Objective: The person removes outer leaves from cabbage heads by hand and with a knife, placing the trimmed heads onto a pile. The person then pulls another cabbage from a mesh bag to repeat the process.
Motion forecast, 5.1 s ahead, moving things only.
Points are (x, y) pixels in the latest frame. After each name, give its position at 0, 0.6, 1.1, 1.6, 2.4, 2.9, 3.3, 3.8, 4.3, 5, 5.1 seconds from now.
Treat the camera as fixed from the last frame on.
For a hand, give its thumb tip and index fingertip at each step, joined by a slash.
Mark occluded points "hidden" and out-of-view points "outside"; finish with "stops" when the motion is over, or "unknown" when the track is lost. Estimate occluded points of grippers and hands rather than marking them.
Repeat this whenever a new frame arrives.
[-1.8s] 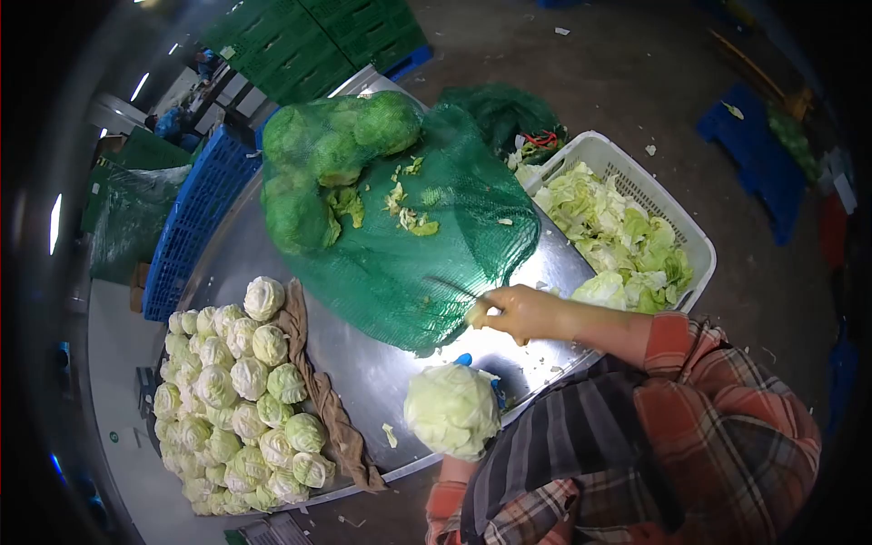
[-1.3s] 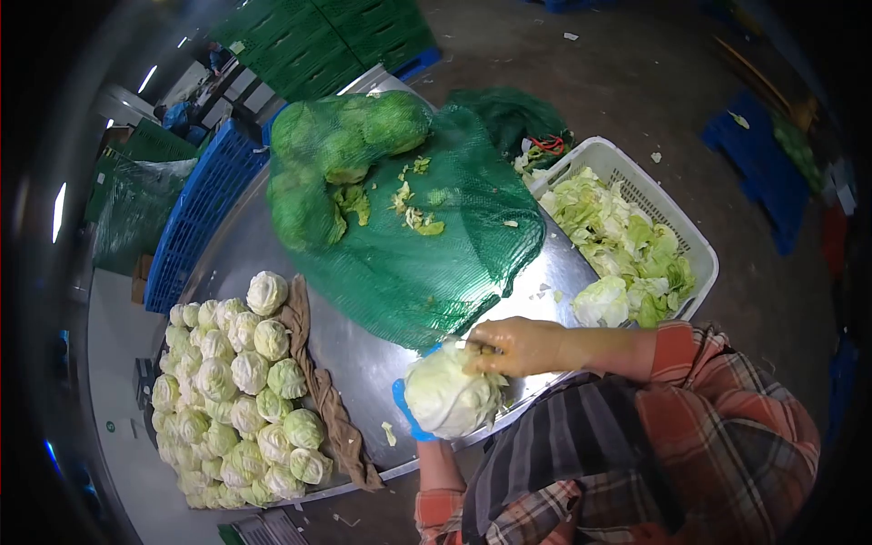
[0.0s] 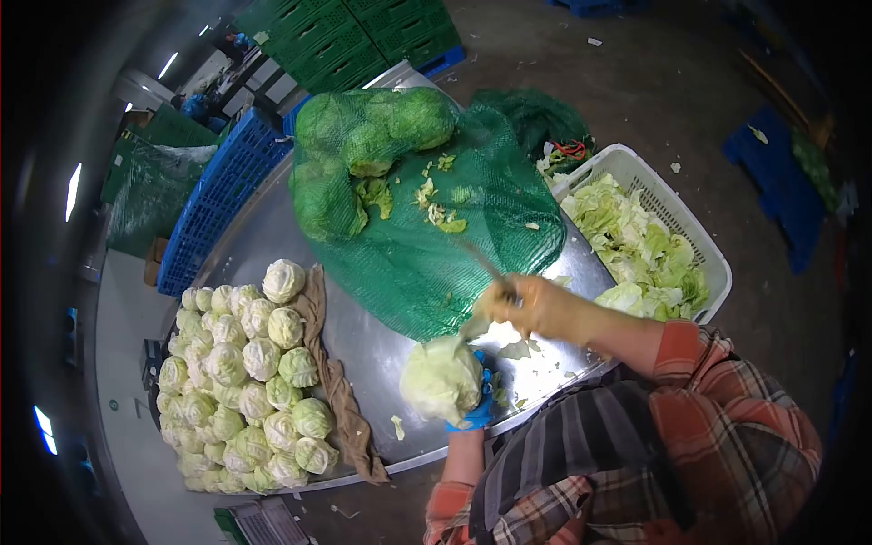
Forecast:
pale green cabbage head: (441, 380) (484, 329) (498, 330) (485, 344) (493, 352) (454, 362) (460, 351) (453, 369) (446, 397) (327, 399) (286, 406)
dark-bladed knife: (488, 267) (506, 300) hidden hidden (503, 268) (536, 272) (522, 274) (501, 277) (475, 281) (480, 307) (485, 314)
bunch of loose cabbage leaves: hidden hidden hidden hidden hidden (518, 298) (546, 278) stops
left hand: (431, 370)/(466, 340) (505, 341)/(441, 320) (524, 352)/(458, 318) (506, 359)/(437, 342) (518, 375)/(453, 334) (460, 376)/(420, 357) (426, 366)/(448, 339) (409, 392)/(438, 347) (438, 395)/(444, 361) (301, 425)/(316, 390) (270, 431)/(281, 405)
right hand: (488, 312)/(480, 305) (512, 318)/(506, 292) (512, 278)/(521, 280) (532, 287)/(529, 242) (506, 305)/(509, 286) (532, 290)/(538, 279) (503, 349)/(486, 285) (501, 326)/(496, 278) (465, 329)/(469, 323) (482, 334)/(491, 341) (485, 341)/(494, 347)

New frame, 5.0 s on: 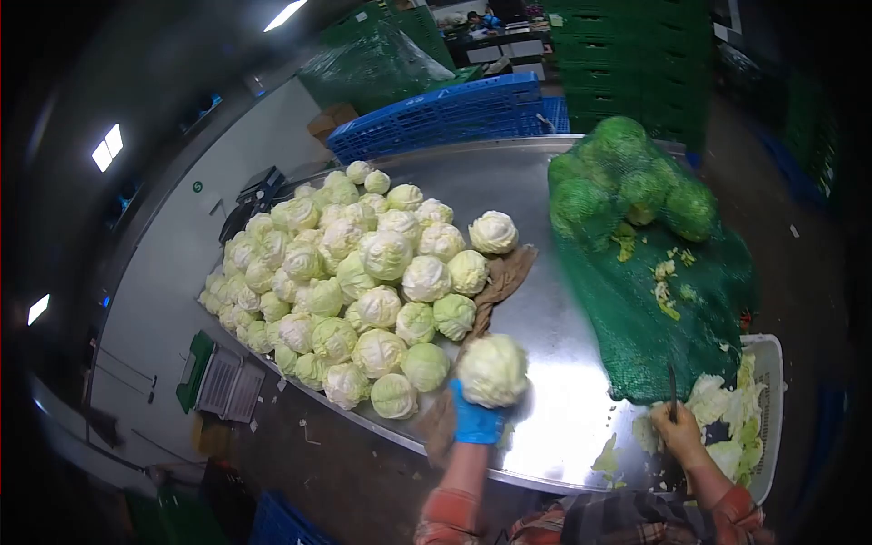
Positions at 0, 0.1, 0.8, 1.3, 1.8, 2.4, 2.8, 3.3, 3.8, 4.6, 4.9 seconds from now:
pale green cabbage head: (492, 371) (438, 344) (318, 253) hidden hidden hidden hidden hidden hidden hidden hidden
leafy green cabbage head: (583, 213) (583, 213) (583, 213) (583, 213) (583, 213) (583, 213) (599, 229) (694, 356) (659, 452) (695, 418) (696, 416)
dark-bladed knife: (673, 391) (673, 398) (647, 418) (659, 427) (695, 415) (729, 401) (738, 386) (742, 392) (730, 406) (717, 443) (712, 440)
bunch of loose cabbage leaves: (711, 406) (711, 406) (711, 406) (711, 406) (745, 433) hidden hidden hidden hidden hidden hidden
left hand: (449, 374)/(480, 353) (404, 353)/(427, 336) (322, 257)/(296, 242) (395, 231)/(374, 216) (733, 417)/(741, 398) (627, 205)/(617, 204) (593, 175)/(582, 172) (691, 377)/(681, 326) (658, 437)/(651, 422) (708, 440)/(688, 379) (707, 434)/(694, 377)
right hand: (658, 412)/(659, 422) (657, 419)/(659, 428) (633, 429)/(644, 418) (649, 439)/(649, 425) (706, 454)/(696, 436) (725, 414)/(720, 413) (732, 401)/(727, 402) (734, 403)/(725, 411) (720, 431)/(718, 416) (713, 459)/(719, 444) (709, 460)/(714, 453)

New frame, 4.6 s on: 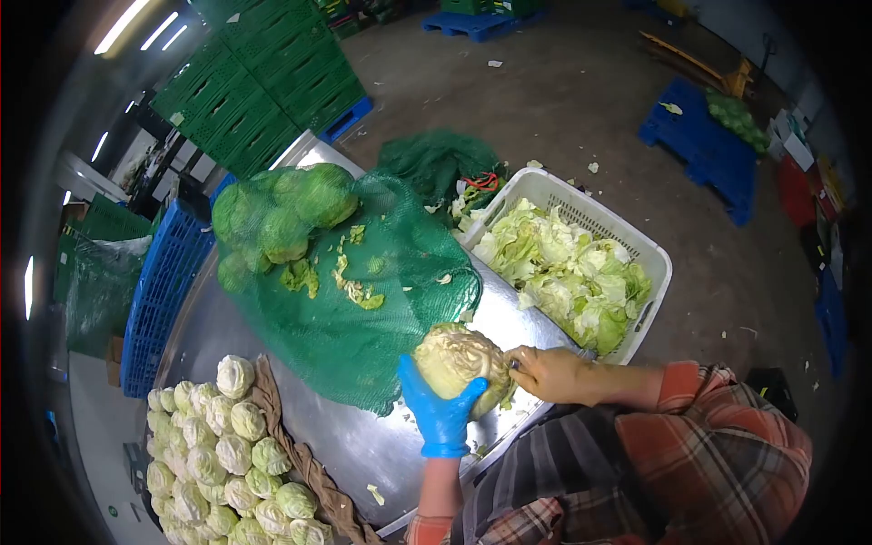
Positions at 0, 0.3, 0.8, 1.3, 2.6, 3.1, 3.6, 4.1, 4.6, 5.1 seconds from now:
leafy green cabbage head: (461, 368) (462, 362) (452, 358) (440, 386) (447, 386) (444, 377) (456, 421) (443, 422) (449, 403) (457, 361)
dark-bladed knife: (507, 362) (503, 361) (493, 358) (483, 355) (447, 311) (435, 330) (440, 323) (430, 385) (413, 335) (451, 339)
bunch of loose cabbage leaves: hidden hidden hidden hidden hidden hidden (430, 355) (382, 361) stops
left hand: (483, 382)/(408, 359) (482, 374)/(410, 354) (458, 346)/(402, 340) (424, 426)/(385, 389) (447, 408)/(399, 380) (441, 389)/(398, 378) (460, 429)/(409, 399) (434, 422)/(387, 408) (446, 416)/(384, 408) (453, 362)/(401, 356)
right hand: (516, 381)/(514, 357) (517, 379)/(521, 363) (500, 352)/(502, 340) (493, 372)/(474, 340) (457, 326)/(463, 318) (454, 342)/(449, 326) (443, 337)/(442, 320) (448, 395)/(439, 369) (428, 352)/(422, 334) (477, 348)/(467, 307)

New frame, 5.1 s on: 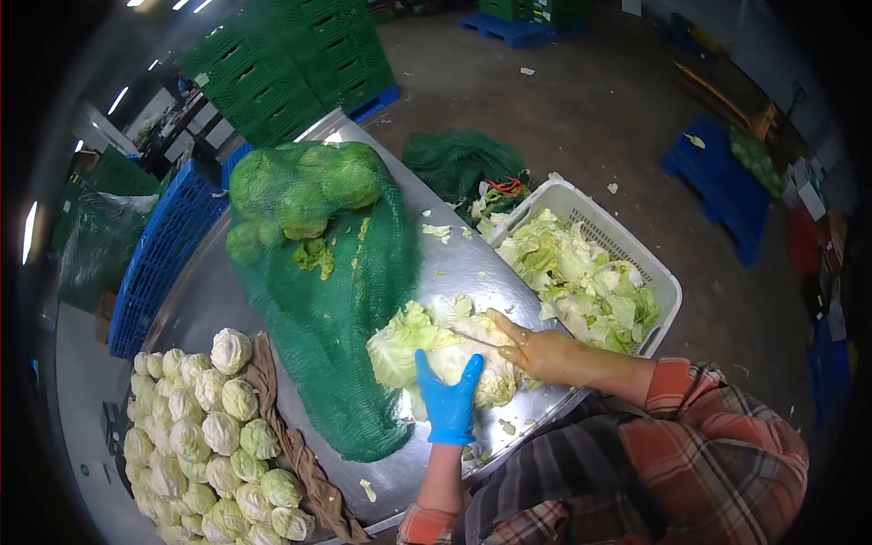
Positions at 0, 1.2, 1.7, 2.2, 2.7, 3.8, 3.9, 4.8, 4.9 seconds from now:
leafy green cabbage head: (476, 364) (486, 386) (477, 408) (487, 381) (494, 389) (485, 364) (485, 364) (485, 360) (495, 357)
dark-bladed knife: (478, 341) (474, 306) (457, 331) (479, 318) (500, 305) (484, 300) (484, 317) (471, 316) (476, 302)
left hand: (475, 364)/(419, 352) (494, 407)/(439, 364) (481, 427)/(430, 382) (465, 391)/(456, 379) (479, 386)/(455, 358) (493, 378)/(428, 350) (495, 379)/(431, 352) (499, 366)/(435, 348) (512, 372)/(444, 347)
right hand: (504, 353)/(498, 310) (483, 330)/(492, 313) (471, 373)/(483, 352) (504, 376)/(495, 327) (504, 331)/(503, 315) (504, 318)/(497, 314) (511, 339)/(503, 318) (488, 337)/(482, 313) (486, 319)/(489, 294)

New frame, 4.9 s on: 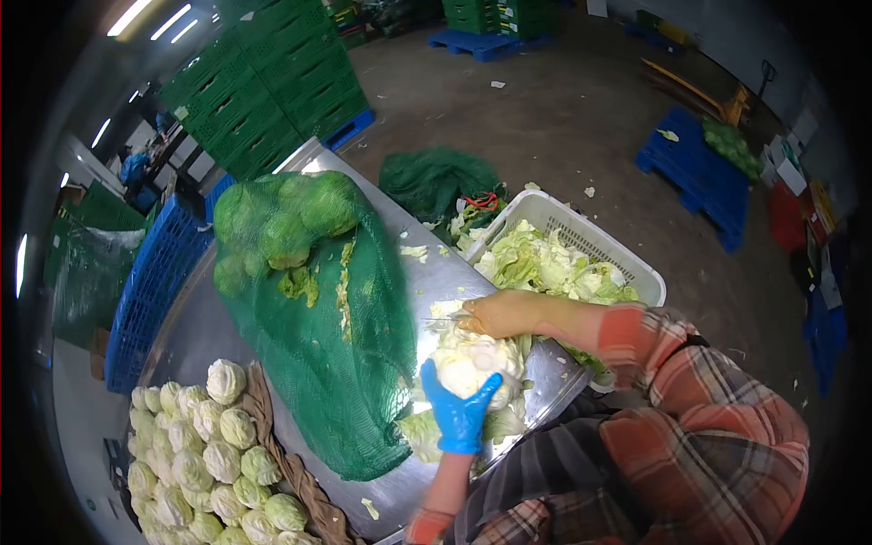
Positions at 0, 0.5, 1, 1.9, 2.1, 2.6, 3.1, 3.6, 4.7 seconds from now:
leafy green cabbage head: (478, 368) (496, 423) (452, 374) (456, 416) (451, 421) (441, 380) (455, 378) (460, 407) (439, 433)
dark-bladed knife: (455, 316) (447, 320) (482, 337) (479, 305) (477, 314) (471, 343) (466, 340) (473, 325) hidden
bunch of loose cabbage leaves: hidden (465, 366) (500, 325) (468, 340) (471, 333) (484, 317) (484, 317) (473, 334) (498, 287)
left hand: (495, 381)/(428, 362) (497, 460)/(482, 419) (464, 395)/(400, 384) (468, 447)/(398, 411) (447, 418)/(412, 393) (470, 405)/(398, 383) (501, 390)/(417, 370) (473, 442)/(404, 421) (431, 454)/(395, 427)
right hand: (466, 332)/(468, 308) (466, 341)/(467, 303) (492, 361)/(484, 344) (483, 330)/(490, 301) (500, 327)/(504, 293) (479, 377)/(474, 344) (474, 356)/(480, 335) (479, 344)/(496, 314) (483, 342)/(494, 329)

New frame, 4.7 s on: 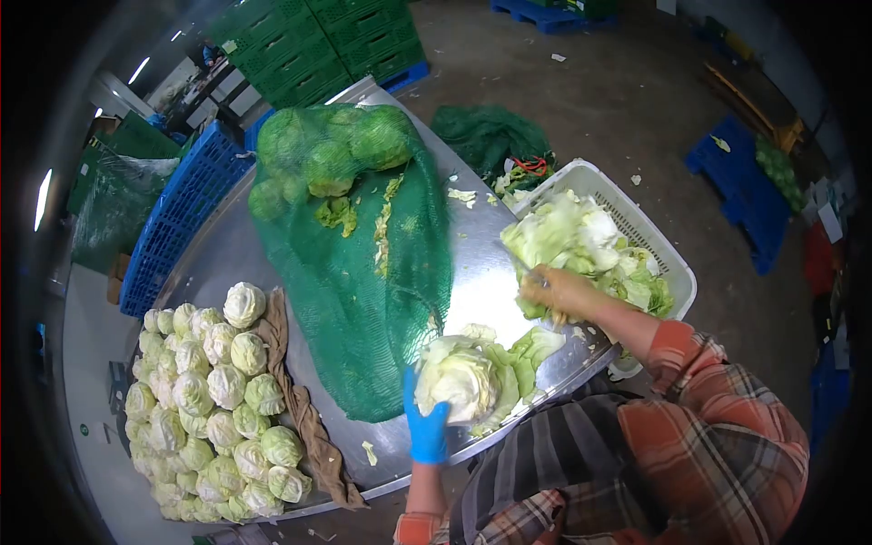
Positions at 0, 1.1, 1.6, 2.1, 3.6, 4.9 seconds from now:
leafy green cabbage head: (461, 381) (475, 348) (474, 344) (456, 383) (471, 376) (489, 396)
dark-bladed knife: hidden (486, 301) hidden hidden (511, 320) (528, 296)
bunch of loose cabbage leaves: (548, 238) (583, 231) (583, 231) hidden hidden hidden
left hand: (449, 402)/(416, 369) (502, 375)/(428, 344) (494, 372)/(431, 330) (472, 403)/(409, 373) (492, 408)/(428, 368) (457, 380)/(465, 368)
right hand: (523, 293)/(534, 283) (501, 333)/(490, 304) (481, 313)/(482, 288) (507, 295)/(512, 257) (495, 340)/(492, 321) (530, 340)/(526, 357)

